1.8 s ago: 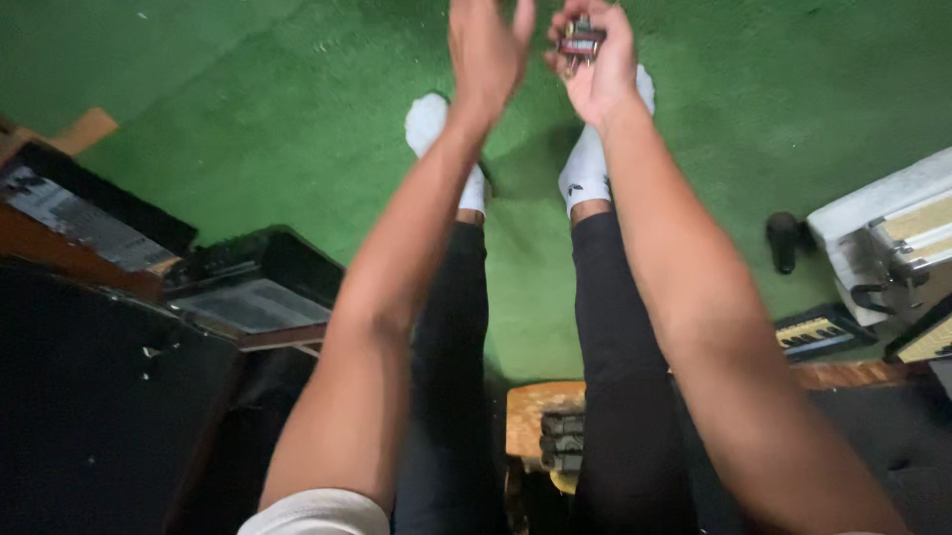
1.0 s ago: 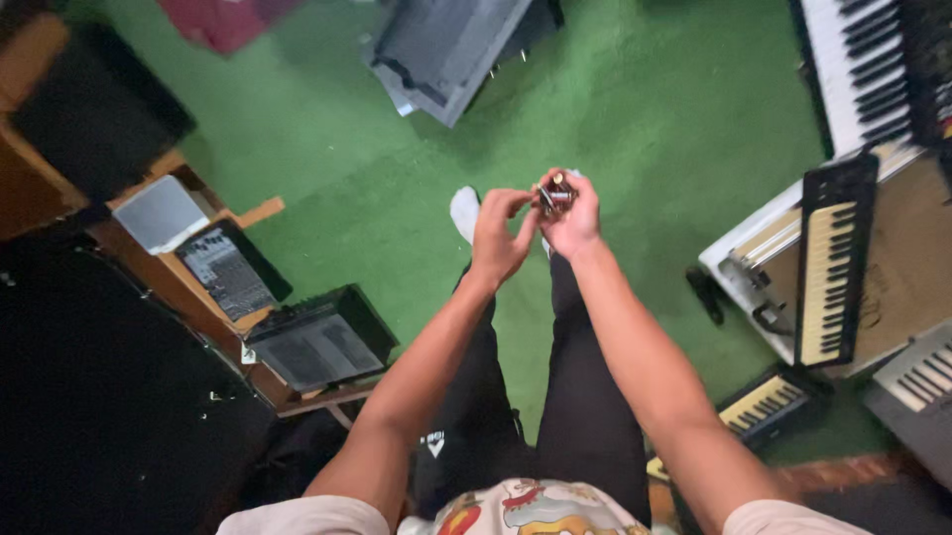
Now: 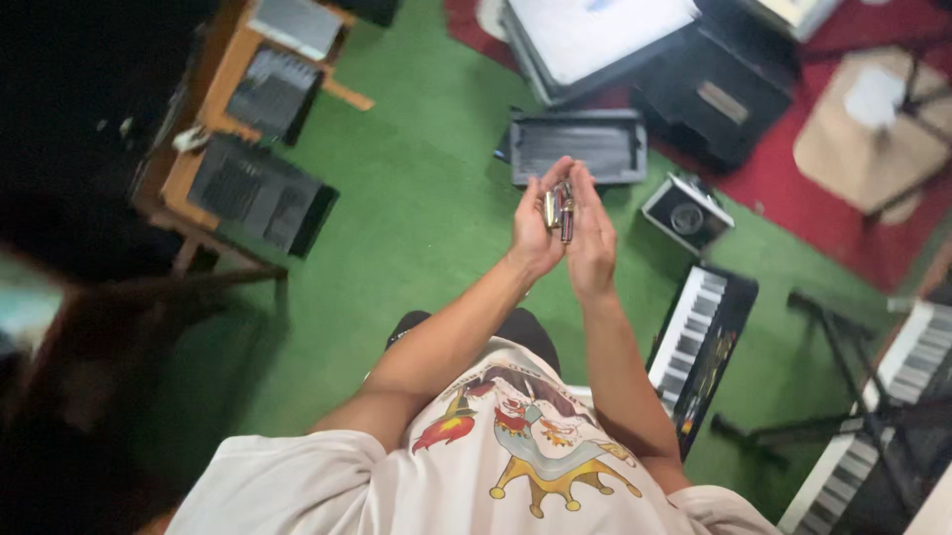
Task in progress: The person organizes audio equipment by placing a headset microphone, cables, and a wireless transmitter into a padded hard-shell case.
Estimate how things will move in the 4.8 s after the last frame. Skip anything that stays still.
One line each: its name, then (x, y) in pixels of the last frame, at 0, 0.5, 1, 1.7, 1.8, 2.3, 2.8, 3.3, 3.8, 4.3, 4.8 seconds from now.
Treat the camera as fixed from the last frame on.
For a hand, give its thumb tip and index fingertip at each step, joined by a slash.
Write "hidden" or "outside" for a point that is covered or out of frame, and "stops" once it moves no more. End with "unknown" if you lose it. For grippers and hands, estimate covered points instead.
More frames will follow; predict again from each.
bunch of AA batteries: (559, 210) (272, 339) (180, 500) (13, 459) (11, 462) outside outside outside outside stops
left hand: (533, 178)/(569, 161) (259, 317)/(258, 301) (174, 489)/(169, 479) outside outside outside outside outside outside outside outside
right hand: (589, 207)/(582, 171) (271, 364)/(234, 330) outside outside outside outside outside outside outside outside outside

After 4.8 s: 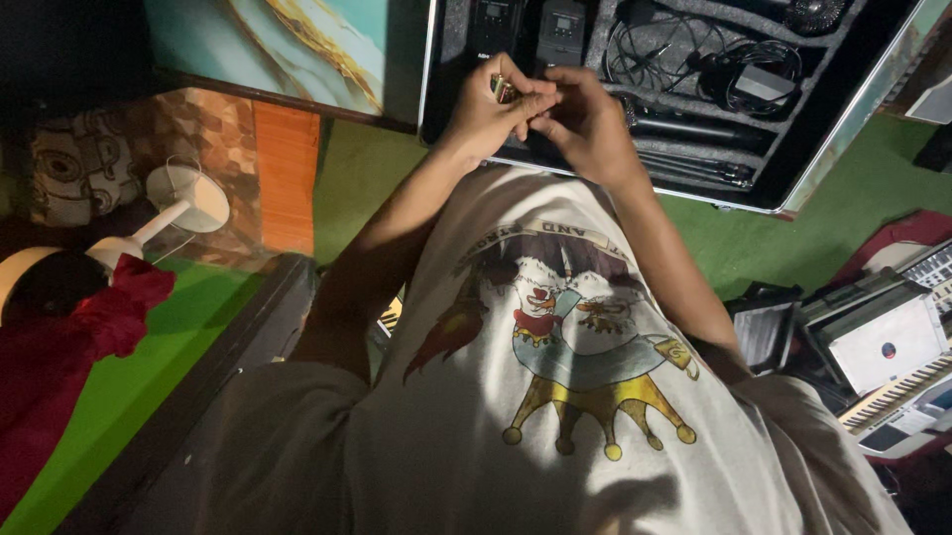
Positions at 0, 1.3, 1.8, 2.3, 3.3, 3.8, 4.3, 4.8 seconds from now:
bunch of AA batteries: (503, 89) (472, 70) (469, 70) (470, 68) (488, 76) (525, 110) (532, 119) (535, 131)
left hand: (544, 95)/(523, 91) (494, 69)/(496, 63) (493, 65)/(494, 61) (494, 64)/(496, 61) (498, 92)/(513, 55) (529, 131)/(553, 59) (501, 109)/(523, 94) (517, 130)/(526, 125)
right hand: (535, 123)/(550, 76) (552, 130)/(525, 108) (552, 143)/(557, 120) (571, 154)/(573, 153) (562, 132)/(548, 120) (547, 134)/(548, 107) (547, 138)/(563, 128) (564, 140)/(561, 132)

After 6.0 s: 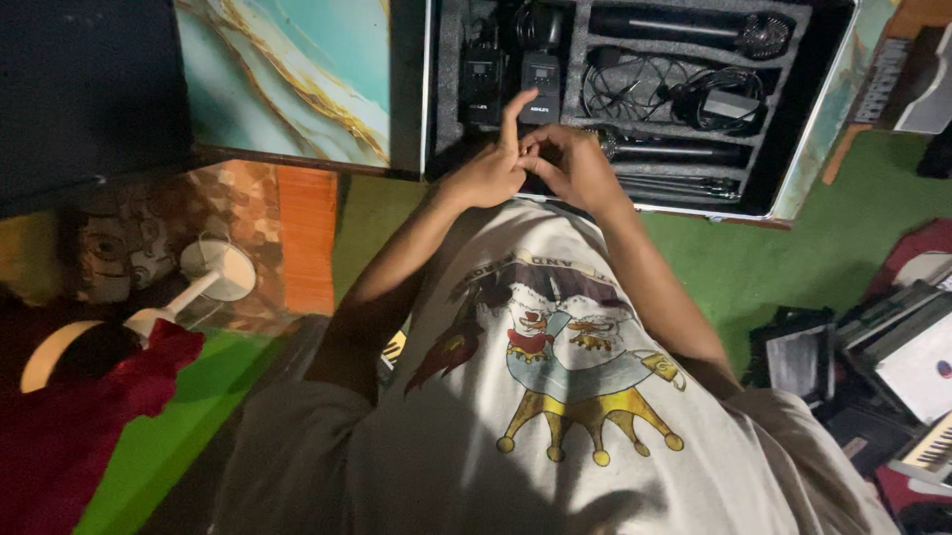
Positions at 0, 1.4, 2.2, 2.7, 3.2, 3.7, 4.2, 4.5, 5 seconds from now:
bunch of AA batteries: hidden (529, 140) (486, 161) hidden hidden hidden hidden hidden hidden
left hand: (516, 169)/(529, 89) (476, 140)/(491, 136) (445, 149)/(451, 138) (459, 172)/(469, 160) (480, 182)/(473, 174) (489, 169)/(466, 172) (478, 169)/(461, 169) stops
right hand: (519, 165)/(527, 146) (549, 137)/(557, 130) (505, 169)/(508, 156) (492, 170)/(489, 161) (519, 169)/(511, 157) (507, 171)/(506, 161) (505, 167)/(505, 165) (507, 175)/(510, 172) (494, 185)/(482, 167)

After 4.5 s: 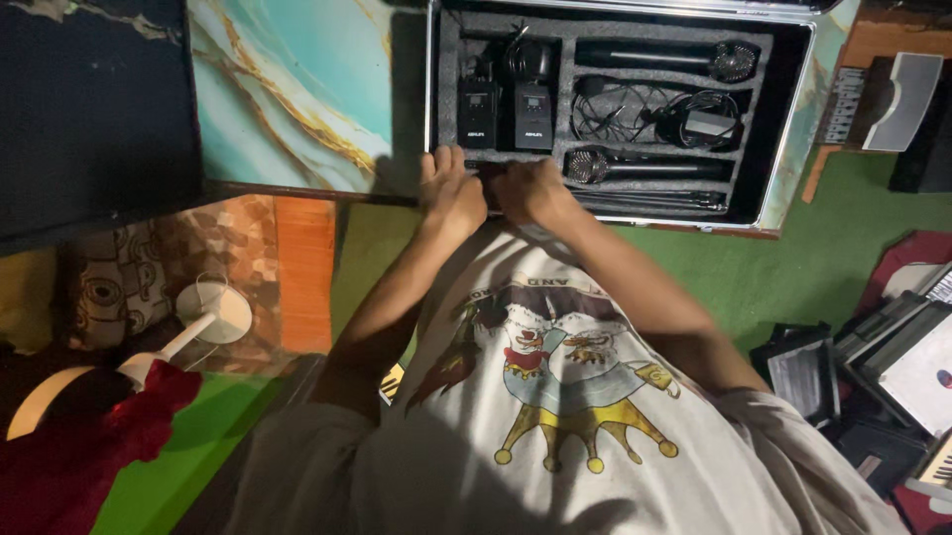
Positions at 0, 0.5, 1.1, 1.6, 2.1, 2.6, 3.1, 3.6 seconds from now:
left hand: (475, 194)/(466, 190) (479, 193)/(473, 190) (468, 189)/(491, 167) (479, 174)/(489, 172) (505, 208)/(517, 195) (522, 197)/(500, 196) (530, 205)/(512, 198) (538, 211)/(523, 181)
right hand: (509, 199)/(511, 196) (498, 205)/(485, 190) (532, 191)/(534, 178) (541, 185)/(537, 182) (551, 201)/(536, 187) (546, 181)/(554, 190) (544, 190)/(549, 194) (544, 194)/(527, 181)

